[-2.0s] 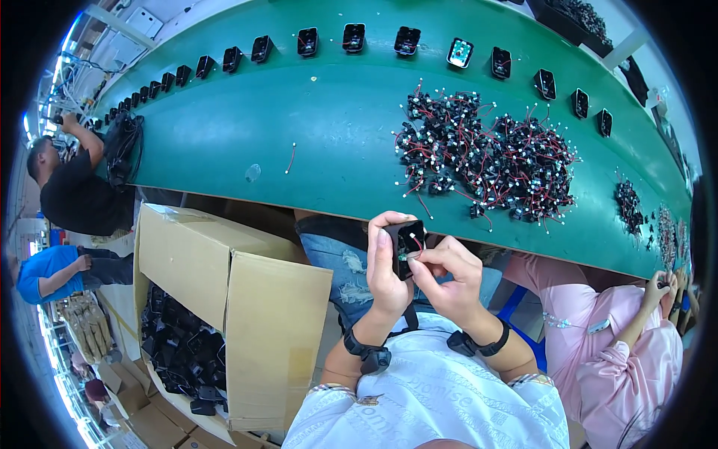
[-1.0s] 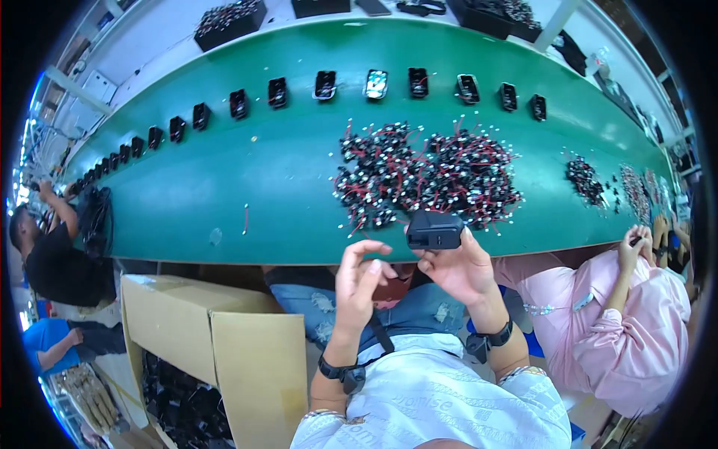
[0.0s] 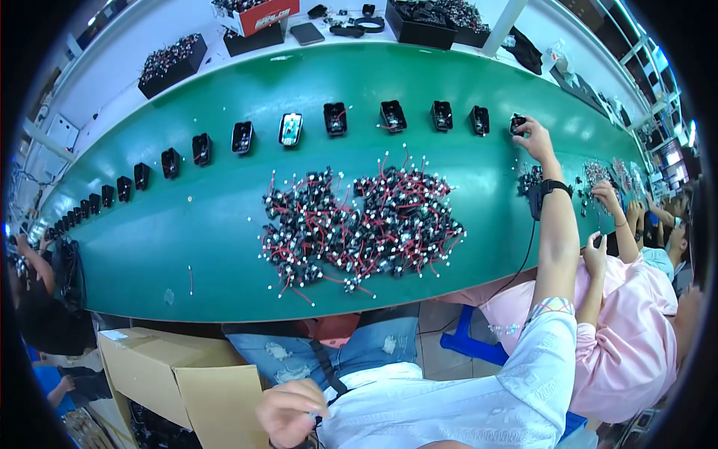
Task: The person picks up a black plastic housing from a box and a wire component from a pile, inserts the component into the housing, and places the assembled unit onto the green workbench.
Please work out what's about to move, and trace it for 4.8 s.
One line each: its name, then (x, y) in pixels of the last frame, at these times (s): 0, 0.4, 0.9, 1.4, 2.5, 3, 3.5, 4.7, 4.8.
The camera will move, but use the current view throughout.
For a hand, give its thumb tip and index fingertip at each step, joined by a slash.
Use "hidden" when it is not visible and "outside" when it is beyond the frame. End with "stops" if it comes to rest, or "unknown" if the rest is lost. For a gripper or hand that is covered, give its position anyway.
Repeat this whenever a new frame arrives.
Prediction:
black plastic housing: (518, 126) (503, 120) (484, 128) stops
black plastic housing: hidden hidden hidden hidden (266, 355) (309, 322) (306, 322) (308, 350) (309, 350)
small component with red wires: hidden hidden hidden hidden (271, 215) (304, 326) (305, 326) (307, 344) (307, 345)
left hand: (323, 430)/(321, 413) outside/(239, 444) (201, 420)/(179, 416) (185, 406)/(168, 402) (282, 375)/(257, 341) (309, 346)/(290, 287) (288, 331)/(298, 286) (300, 371)/(300, 312) (302, 370)/(299, 313)
right hand: (515, 137)/(519, 130) (508, 135)/(507, 121) (397, 211)/(396, 199) (309, 225)/(306, 206) (285, 221)/(285, 215) (306, 323)/(308, 322) (311, 327)/(309, 319) (319, 344)/(309, 349) (317, 344)/(308, 349)

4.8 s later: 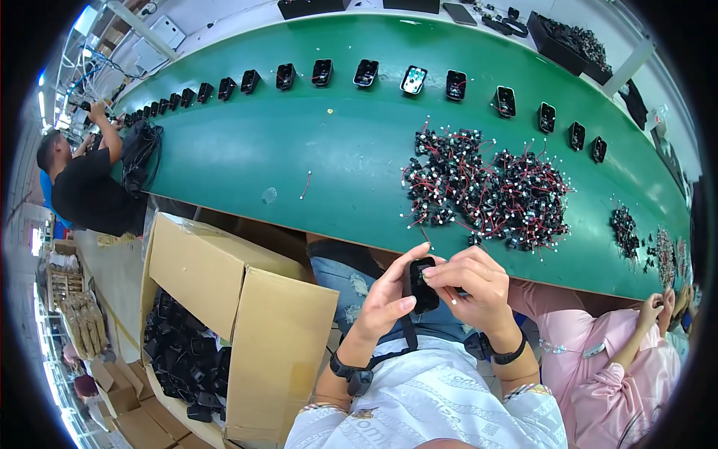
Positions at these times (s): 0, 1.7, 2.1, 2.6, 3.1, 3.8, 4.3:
black plastic housing: (423, 284) (414, 278) (422, 282) (424, 275) (501, 262) (491, 264) (613, 175)
small component with red wires: (430, 276) (408, 288) (418, 288) (415, 282) hidden hidden hidden
left hand: (412, 301)/(423, 247) (419, 274)/(398, 253) (424, 278)/(421, 250) (432, 279)/(409, 246) (469, 297)/(474, 246) (465, 285)/(459, 236) (400, 223)/(400, 201)
right hand: (436, 279)/(435, 278) (415, 290)/(423, 286) (422, 289)/(427, 289) (412, 303)/(420, 288) (508, 271)/(491, 262) (503, 265)/(478, 258) (605, 184)/(607, 194)

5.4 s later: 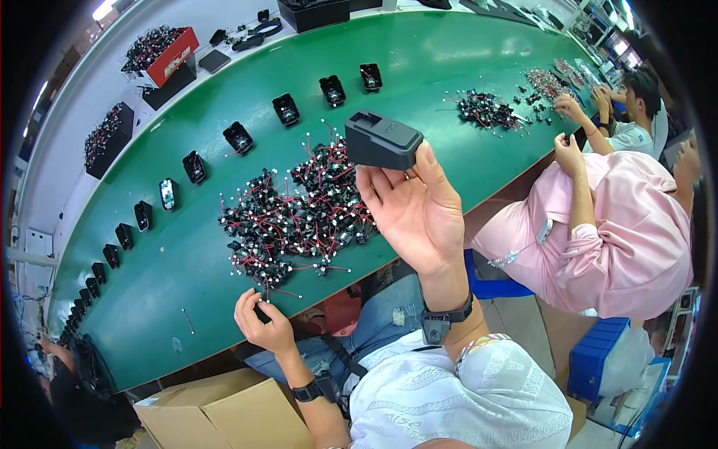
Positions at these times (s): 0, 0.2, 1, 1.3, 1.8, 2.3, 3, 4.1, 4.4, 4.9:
black plastic housing: (383, 141) (384, 153) (381, 45) (379, 66) (366, 61) stops
left hand: (259, 303)/(257, 297) (259, 303)/(257, 297) (263, 302)/(260, 295) (266, 302)/(262, 295) (267, 299)/(264, 293) (269, 364)/(256, 356) (261, 394)/(249, 384) (221, 386)/(214, 380) (213, 389)/(207, 383) (194, 403)/(187, 398)
right hand: (430, 148)/(399, 135) (432, 151)/(408, 135) (391, 63)/(400, 63) (396, 80)/(395, 81) (396, 100)/(397, 91) (413, 188)/(413, 171) (405, 197)/(407, 182) (413, 196)/(412, 185) stops

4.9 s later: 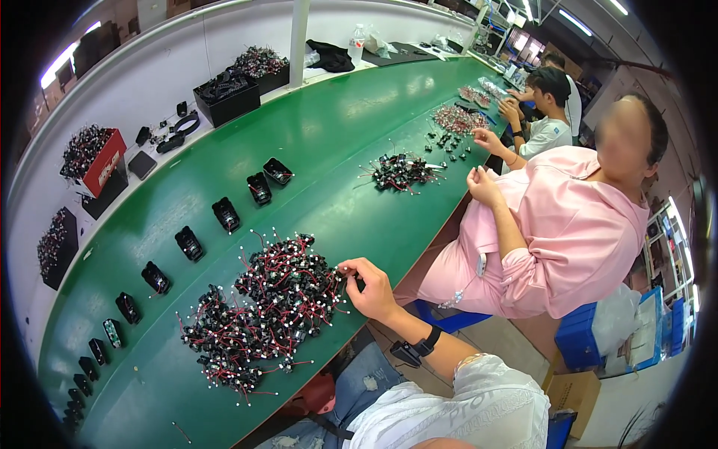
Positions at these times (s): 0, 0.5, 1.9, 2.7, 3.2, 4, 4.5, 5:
black plastic housing: (278, 172) (278, 172) (290, 165) (262, 189) stops
black plastic housing: hidden hidden outside (330, 423) (303, 423) (287, 411) (298, 407) (292, 420)
small component with red wires: hidden hidden hidden (220, 285) (221, 260) (289, 397) (296, 391) hidden
right hand: (352, 274)/(346, 265) (340, 275)/(338, 264) (307, 167)/(282, 149) (227, 283)/(221, 277) (212, 272)/(217, 268) (286, 391)/(287, 386) (302, 393)/(292, 388) (292, 409)/(288, 404)

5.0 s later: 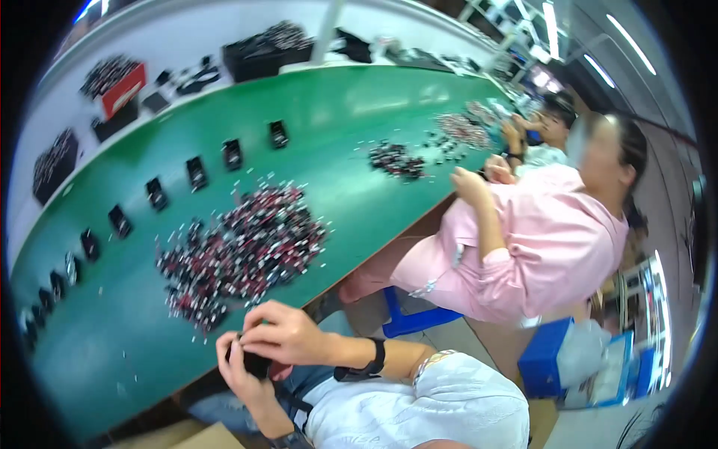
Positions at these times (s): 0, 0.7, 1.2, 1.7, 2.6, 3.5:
black plastic housing: (251, 359) (259, 339) (259, 345) (253, 342) (242, 352) (247, 360)
small component with red wires: hidden hidden hidden (276, 340) (258, 363) (262, 349)
left hand: (242, 341)/(246, 336) (243, 371)/(241, 331) (235, 341)/(249, 319) (227, 338)/(235, 312) (218, 353)/(224, 329) (249, 372)/(240, 368)
right hand: (254, 344)/(253, 337) (246, 309)/(242, 308) (248, 345)/(249, 340) (285, 343)/(284, 338) (266, 358)/(266, 356) (269, 344)/(276, 346)

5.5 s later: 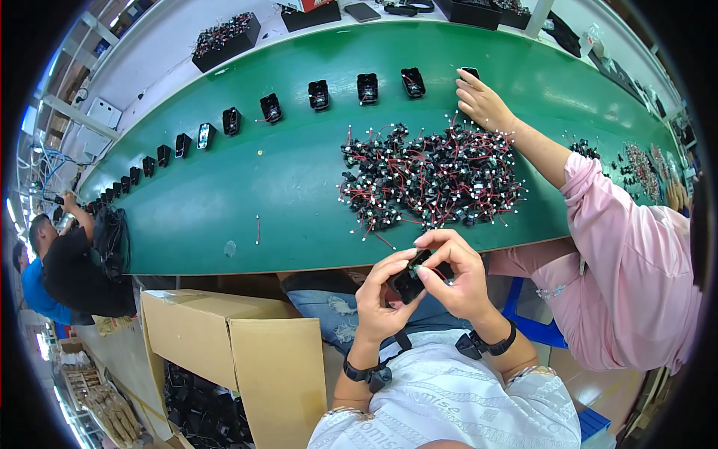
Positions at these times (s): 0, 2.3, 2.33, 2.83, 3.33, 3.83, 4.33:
black plastic housing: (416, 276) (389, 277) (388, 278) (392, 276) (426, 248) (504, 93) (501, 88)
small component with red wires: (415, 271) (392, 284) (391, 285) (392, 286) hidden hidden hidden
left hand: (427, 289)/(403, 261) (373, 292)/(386, 243) (371, 291)/(386, 244) (370, 284)/(388, 239) (376, 265)/(378, 226) (332, 229)/(324, 218) (329, 233)/(325, 227)
right hand: (422, 271)/(427, 267) (414, 304)/(405, 281) (413, 307)/(404, 280) (403, 306)/(401, 286) (429, 275)/(429, 254) (507, 110)/(509, 98) (506, 104)/(517, 96)

